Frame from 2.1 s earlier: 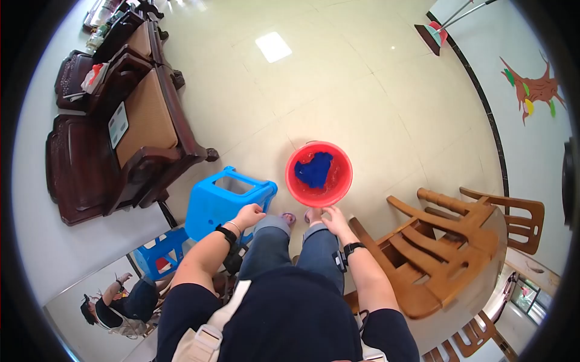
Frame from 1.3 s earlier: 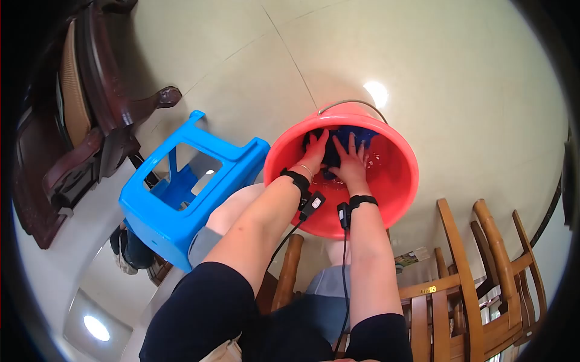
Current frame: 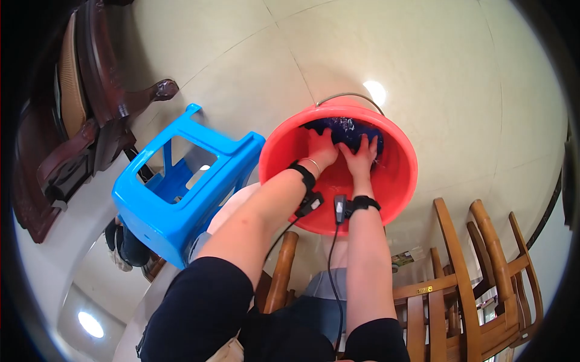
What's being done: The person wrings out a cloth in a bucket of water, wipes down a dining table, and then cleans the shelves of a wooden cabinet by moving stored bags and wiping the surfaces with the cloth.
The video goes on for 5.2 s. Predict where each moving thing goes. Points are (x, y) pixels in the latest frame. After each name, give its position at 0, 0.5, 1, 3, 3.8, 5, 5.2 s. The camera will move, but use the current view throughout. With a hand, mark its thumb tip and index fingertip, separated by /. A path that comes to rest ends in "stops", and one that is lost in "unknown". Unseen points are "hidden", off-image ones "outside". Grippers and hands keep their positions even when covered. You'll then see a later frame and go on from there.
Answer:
blue cloth: (344, 135) (354, 145) (351, 136) (338, 236) (337, 224) (301, 315) (320, 254)
left hand: (336, 145)/(328, 130) (332, 151)/(332, 144) (323, 140)/(332, 127) (318, 192)/(348, 210) (332, 223)/(349, 213) (300, 290)/(340, 278) (338, 268)/(347, 234)
right hand: (340, 143)/(362, 130) (380, 170)/(377, 159) (344, 169)/(352, 141) (371, 223)/(376, 195) (357, 177)/(363, 171) (384, 266)/(371, 246) (344, 198)/(348, 197)

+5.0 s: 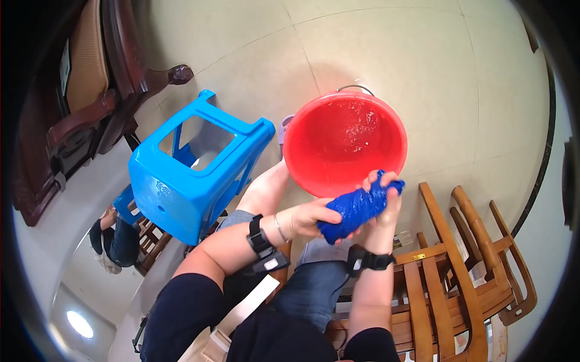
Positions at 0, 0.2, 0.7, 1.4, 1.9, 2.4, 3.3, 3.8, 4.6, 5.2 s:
blue cloth: (357, 207) (353, 187) (350, 173) (363, 308) (392, 330) (367, 295) (374, 270) (369, 308) hidden hidden
left hand: (338, 214)/(362, 213) (356, 211)/(358, 189) (353, 185)/(344, 170) (352, 271)/(364, 264) outside (365, 328)/(365, 326) (372, 277)/(382, 274) (346, 334)/(350, 332) unknown
right hand: (396, 190)/(383, 183) (358, 157)/(360, 157) (348, 148)/(352, 142) (390, 339)/(391, 325) (425, 275)/(408, 261) (363, 259)/(339, 251) (355, 267)/(334, 261) (385, 279)/(362, 275) unknown

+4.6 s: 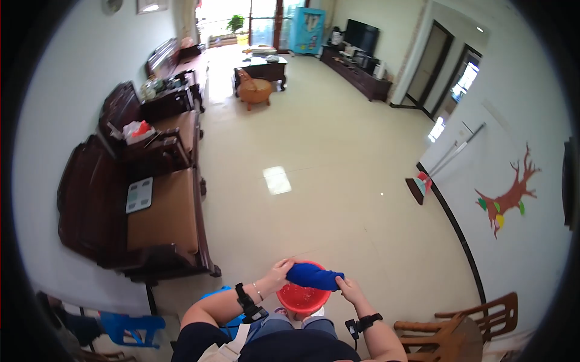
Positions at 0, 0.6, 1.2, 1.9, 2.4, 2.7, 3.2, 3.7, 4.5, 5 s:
blue cloth: (314, 276) (401, 278) (491, 250) (490, 309) (465, 338) (475, 344) (467, 323) (481, 337) (475, 347) outside
left hand: (292, 259)/(299, 260) (356, 275)/(351, 268) (472, 255)/(469, 259) (497, 288)/(489, 299) (470, 256)/(467, 255) (475, 256)/(472, 255) (491, 259)/(489, 259) (500, 291)/(499, 292) (495, 334)/(493, 335) (489, 354)/(482, 360)
right hand: (337, 275)/(333, 279) (406, 265)/(402, 271) (512, 250)/(514, 241) (498, 333)/(496, 336) (463, 324)/(466, 329) (478, 338)/(478, 341) (467, 312)/(467, 321) (479, 333)/(481, 340) (476, 343)/(471, 351) (477, 360)/outside

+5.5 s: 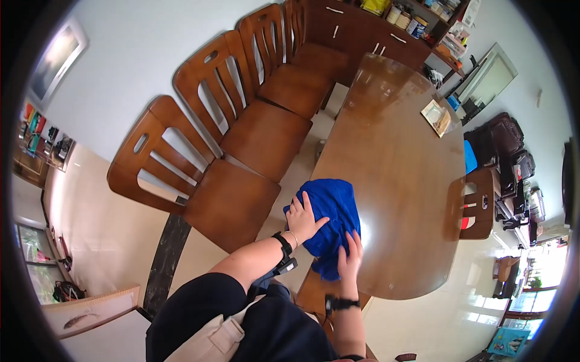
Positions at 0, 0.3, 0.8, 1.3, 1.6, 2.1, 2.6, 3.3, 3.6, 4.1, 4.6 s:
blue cloth: (328, 222) (335, 187) (357, 131) (336, 224) (342, 180) (395, 175) (394, 205) (376, 231) (421, 203) (423, 175) (328, 256)
left hand: (326, 217)/(302, 190) (341, 174)/(322, 147) (367, 121)/(358, 100) (327, 245)/(354, 237) (344, 168)/(357, 144) (398, 187)/(411, 174) (386, 122)/(400, 119) (380, 114)/(395, 108) stops
right hand: (342, 246)/(348, 233) (360, 262)/(376, 252) (357, 262)/(373, 255) (370, 264)/(379, 259) (352, 260)/(368, 257) (397, 201)/(414, 209) (400, 207)/(413, 208) (383, 232)/(398, 238) (424, 193)/(433, 193) (427, 169)/(433, 169) (343, 263)/(349, 273)

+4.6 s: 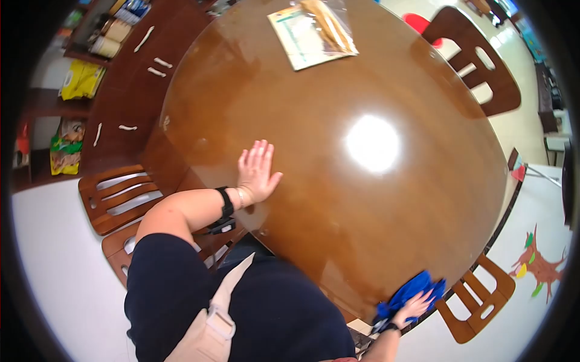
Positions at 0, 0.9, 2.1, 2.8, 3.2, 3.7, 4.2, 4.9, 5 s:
blue cloth: (410, 298) (336, 255) (298, 241) (169, 112) (201, 61) (270, 117) (407, 202) (421, 186) (422, 187)
booklet with clear bag of dried food: (314, 34) (314, 34) (314, 34) (314, 34) (314, 34) (314, 34) (314, 35) (282, 48) (270, 58)
left hand: (277, 172)/(269, 142) (281, 180)/(261, 146) (267, 168)/(264, 143) (149, 131)/(150, 112) (143, 98)/(138, 92) (251, 70)/(262, 34) (327, 21)/outside (271, 44)/(297, 15) (262, 52)/(269, 29)
right hand: (423, 289)/(433, 287) (323, 273)/(317, 263) (282, 262)/(275, 246) (158, 130)/(156, 124) (197, 57)/(192, 42) (268, 124)/(275, 102) (416, 178)/(431, 172) (437, 178)/(452, 171) (432, 181)/(448, 179)

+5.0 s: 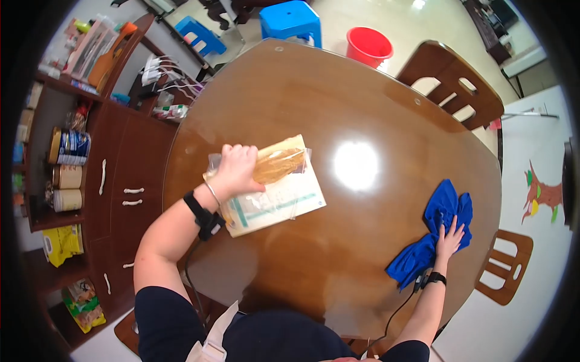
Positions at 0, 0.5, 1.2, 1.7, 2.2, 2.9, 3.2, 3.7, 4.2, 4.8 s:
blue cloth: (437, 231) (429, 164) (198, 219) (422, 236) (200, 234) (205, 222) (199, 271) (345, 321) (193, 266) (366, 325)
booklet with clear bag of dried food: (267, 184) (212, 213) (130, 215) (124, 220) (105, 229) (107, 250) (111, 233) (136, 209) (135, 210) (169, 244)
left hand: (261, 188)/(254, 155) (197, 229)/(188, 210) (111, 242)/(114, 228) (102, 236)/(107, 220) (90, 241)/(91, 227) (93, 257)/(92, 244) (96, 245)/(97, 229) (111, 218)/(115, 200) (115, 216)/(123, 197) (147, 261)/(161, 229)
right hand: (444, 223)/(456, 214) (419, 142)/(430, 135) (185, 245)/(171, 229) (410, 213)/(425, 205) (193, 264)/(181, 255) (213, 227)/(198, 200) (194, 283)/(179, 274) (340, 327)/(351, 318) (180, 282)/(173, 267) (359, 321)/(377, 321)

